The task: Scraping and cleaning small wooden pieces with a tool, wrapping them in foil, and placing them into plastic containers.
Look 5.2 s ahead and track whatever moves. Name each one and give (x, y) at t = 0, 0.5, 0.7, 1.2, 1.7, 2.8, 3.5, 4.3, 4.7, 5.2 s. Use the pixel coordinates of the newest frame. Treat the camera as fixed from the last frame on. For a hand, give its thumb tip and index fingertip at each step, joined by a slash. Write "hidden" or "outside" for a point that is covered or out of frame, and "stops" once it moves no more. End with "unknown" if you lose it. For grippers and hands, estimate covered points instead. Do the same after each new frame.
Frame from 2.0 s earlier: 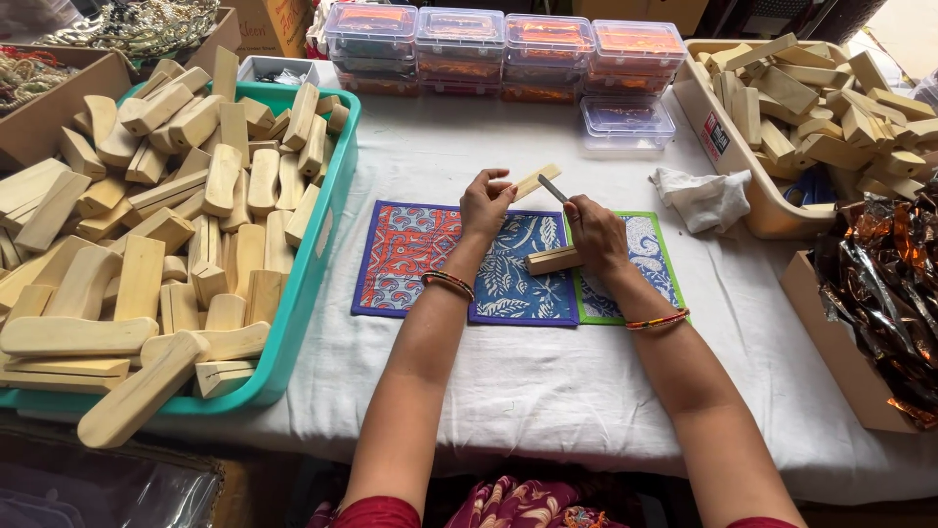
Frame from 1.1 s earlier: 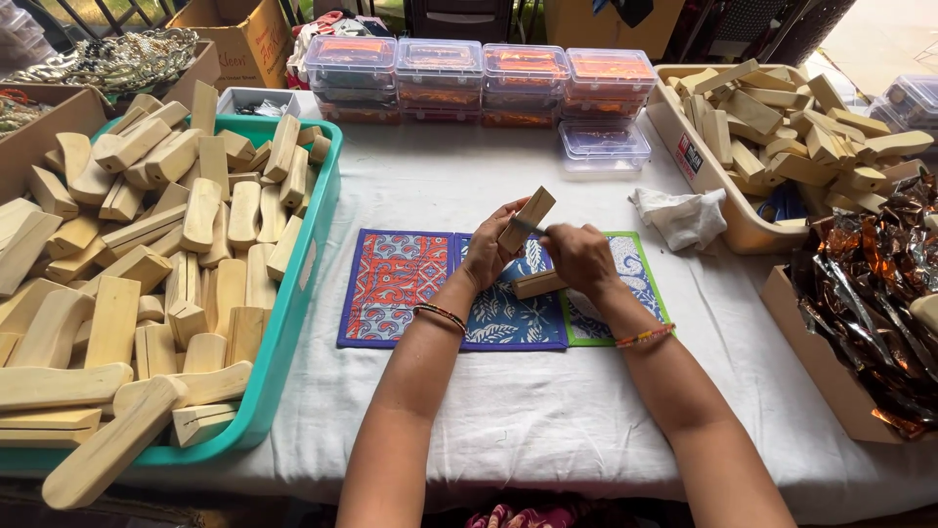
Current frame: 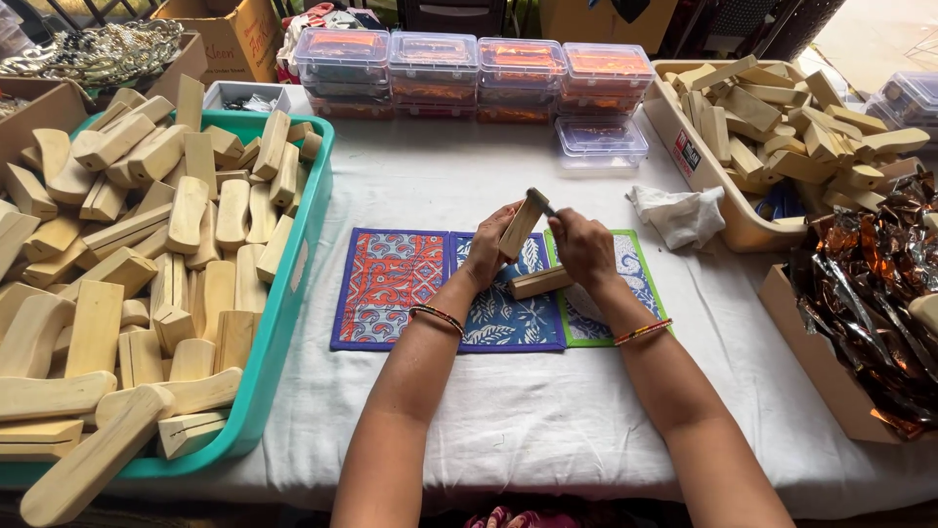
small wooden block: (520, 226) (520, 223) (522, 220) (522, 226) (525, 220) hidden (537, 237) stops
small wooden block: (539, 282) (539, 282) (539, 282) (539, 282) (539, 282) (558, 271) (512, 221) (521, 226) stops
flat metal scraping tool: (545, 207) (549, 206) (544, 204) (548, 205) (538, 219) (579, 189) (518, 240) (539, 218) (541, 208) (543, 209)
left hand: (509, 211)/(528, 202) (509, 209)/(528, 201) (510, 208)/(529, 199) (510, 212)/(531, 204) (511, 210)/(528, 200) (572, 279)/(554, 254) (503, 198)/(517, 186) (513, 204)/(526, 194) stops
right hand: (549, 218)/(560, 226) (551, 217)/(563, 224) (549, 215)/(558, 225) (550, 217)/(562, 228) (544, 230)/(556, 235) (584, 201)/(583, 212) (522, 255)/(537, 250) (547, 221)/(557, 229) (539, 233)/(555, 244) (546, 223)/(555, 233)

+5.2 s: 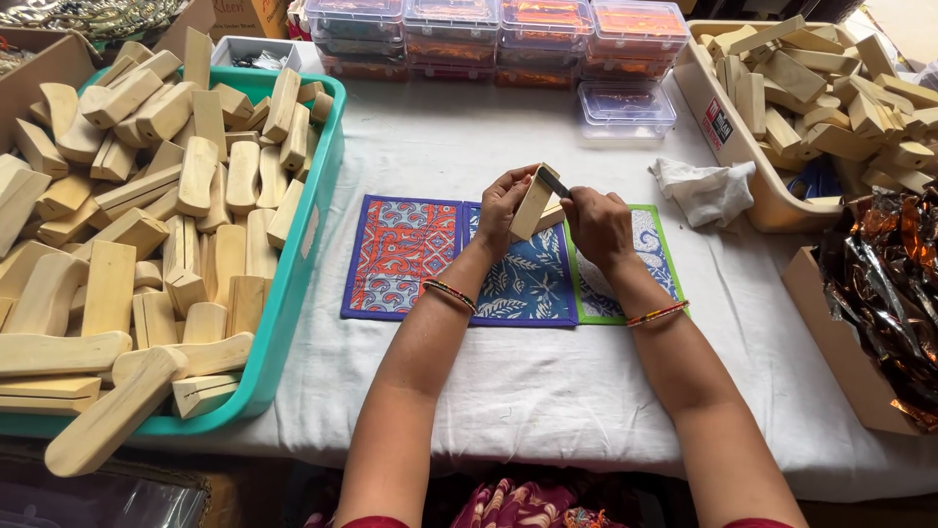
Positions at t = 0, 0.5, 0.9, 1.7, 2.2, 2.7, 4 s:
small wooden block: (551, 214) (551, 214) (551, 214) (551, 214) (551, 214) (551, 214) (526, 185)
small wooden block: (533, 202) (535, 202) (533, 202) (533, 203) (532, 203) (574, 253) (567, 267)
flat metal scraping tool: (557, 186) (554, 193) (550, 192) (540, 212) (529, 224) (620, 161) (585, 209)
left hand: (526, 177)/(540, 168) (527, 179)/(540, 167) (526, 178)/(539, 165) (524, 180)/(539, 165) (525, 182)/(538, 167) (584, 248)/(586, 237) (511, 173)/(521, 154)
right hand: (560, 201)/(569, 212) (562, 198)/(572, 203) (545, 224)/(561, 225) (557, 206)/(569, 212) (549, 217)/(562, 222) (625, 173)/(614, 187) (591, 207)/(606, 214)

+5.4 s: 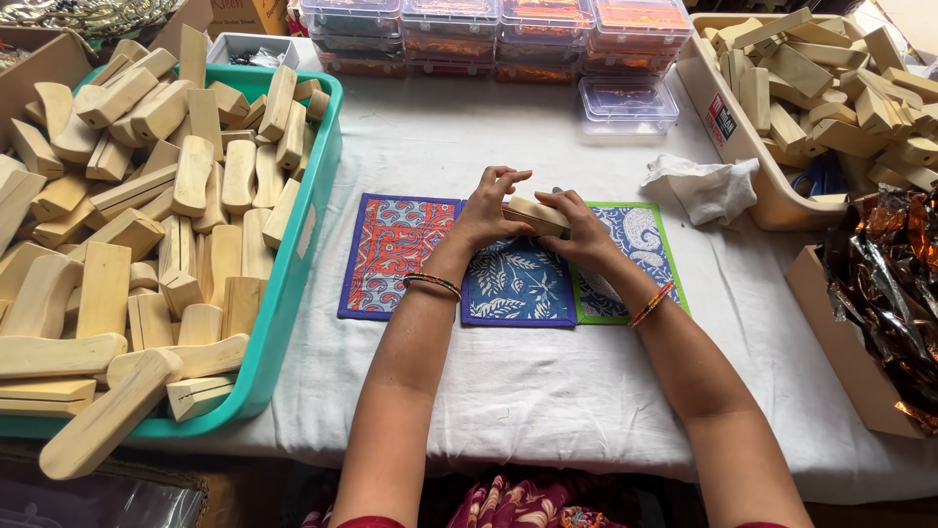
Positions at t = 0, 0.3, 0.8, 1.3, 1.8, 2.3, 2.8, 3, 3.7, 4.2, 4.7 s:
copper and silver foil sheet: hidden hidden hidden hidden hidden hidden hidden hidden (792, 243) (590, 155) (458, 62)
left hand: (535, 237)/(533, 172) (529, 242)/(536, 198) (528, 229)/(531, 196) (528, 226)/(527, 190) (543, 227)/(532, 194) (792, 273)/(807, 267) (812, 256)/(813, 257) (808, 256)/(810, 260) (728, 197)/(724, 203) (488, 108)/(499, 103) (519, 103)/(522, 101)
right hand: (537, 242)/(533, 196) (545, 237)/(544, 195) (543, 233)/(547, 198) (685, 215)/(696, 187) (820, 278)/(844, 277) (838, 281)/(854, 283) (834, 292)/(859, 287) (841, 294)/(859, 290) (872, 294)/(858, 286) (609, 237)/(617, 205) (554, 232)/(564, 201)

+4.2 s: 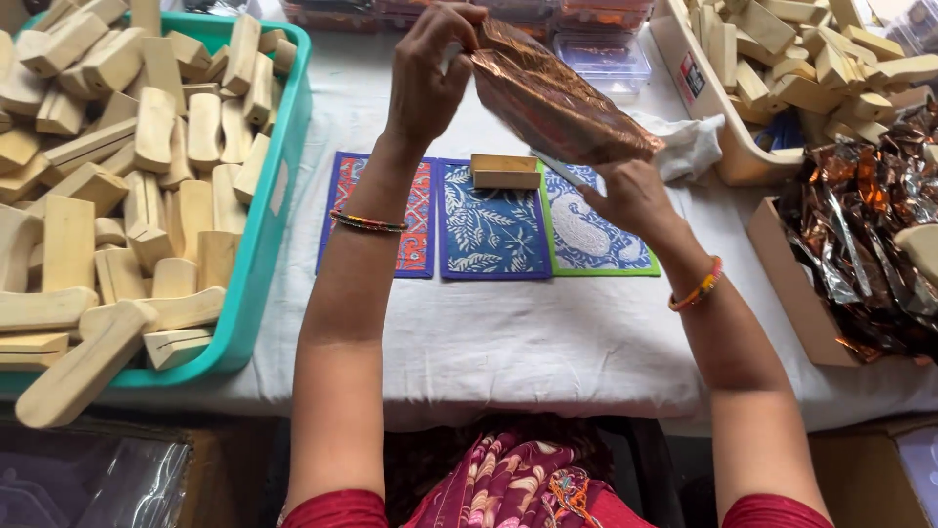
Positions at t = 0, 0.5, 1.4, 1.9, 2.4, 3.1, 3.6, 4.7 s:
small wooden block: (504, 164) (523, 164) (504, 173) (510, 179) (520, 189) (519, 191) (520, 193) hidden
small wooden block: (504, 179) (518, 175) (501, 187) (509, 191) (517, 201) (519, 204) (520, 203) hidden
copper and silver foil sheet: (560, 106) outside (492, 179) (500, 182) (507, 178) (504, 174) (506, 175) (506, 168)
left hand: (456, 50)/(467, 44) (488, 46)/(491, 42) (545, 286)/(570, 268) (500, 218)/(476, 119) (508, 212)/(514, 175) (510, 218)/(522, 181) (510, 212)/(515, 183) (516, 231)/(507, 196)
right hand: (579, 192)/(587, 161) (525, 189)/(535, 158) (511, 203)/(517, 175) (516, 199)/(522, 176) (542, 160)/(537, 158) (535, 162)/(531, 155) (518, 216)/(524, 181) (531, 216)/(530, 210)

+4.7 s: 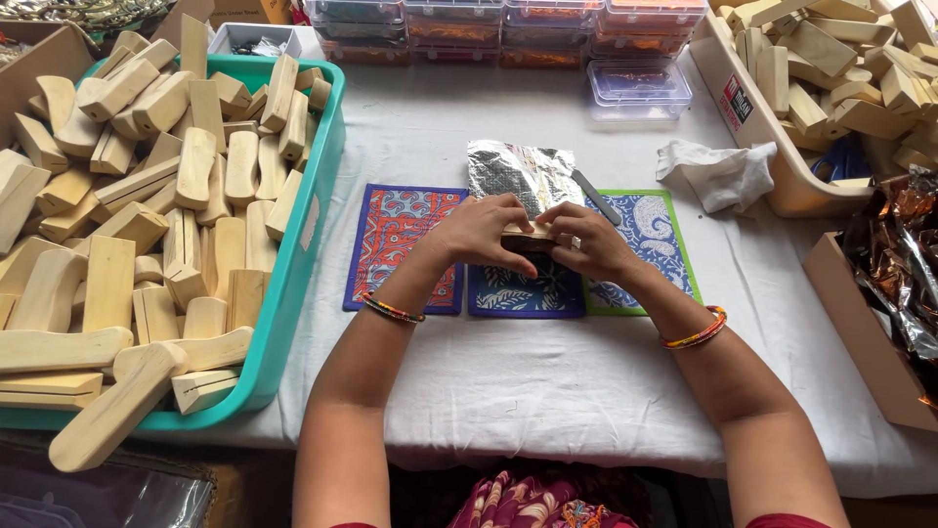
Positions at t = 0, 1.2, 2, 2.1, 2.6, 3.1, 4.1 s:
left hand: (534, 267)/(526, 230) (520, 215)/(516, 215) (525, 214)/(521, 212) (525, 215)/(521, 213) (522, 214)/(520, 214) (509, 206)/(510, 202) (530, 242)/(531, 220)
right hand: (551, 251)/(550, 245) (558, 218)/(565, 217) (599, 216)/(599, 202) (617, 197)/(622, 184) (535, 238)/(521, 225) (535, 244)/(522, 223) (542, 211)/(530, 199)

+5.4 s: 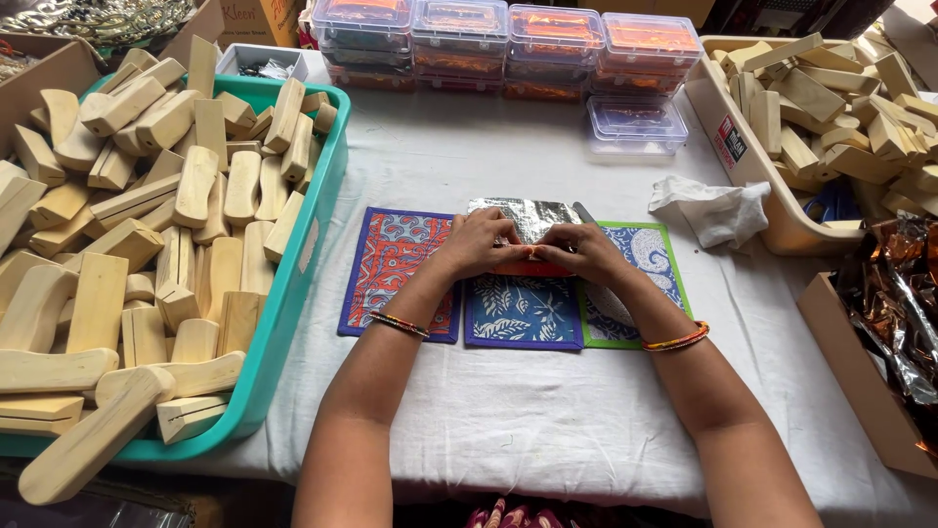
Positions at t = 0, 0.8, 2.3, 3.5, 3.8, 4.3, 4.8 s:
copper and silver foil sheet: (523, 236) (532, 240) (539, 225) (542, 214) stops
left hand: (531, 254)/(516, 247) (534, 279)/(532, 244) (533, 203)/(526, 207) (514, 223)/(536, 187) (516, 211)/(533, 192) (520, 222)/(533, 195) (520, 214)/(531, 197)
right hand: (536, 253)/(537, 248) (552, 231)/(538, 217) (545, 229)/(545, 205) (547, 235)/(555, 203) (547, 235)/(559, 207) (546, 237)/(550, 211) (551, 231)/(545, 208)

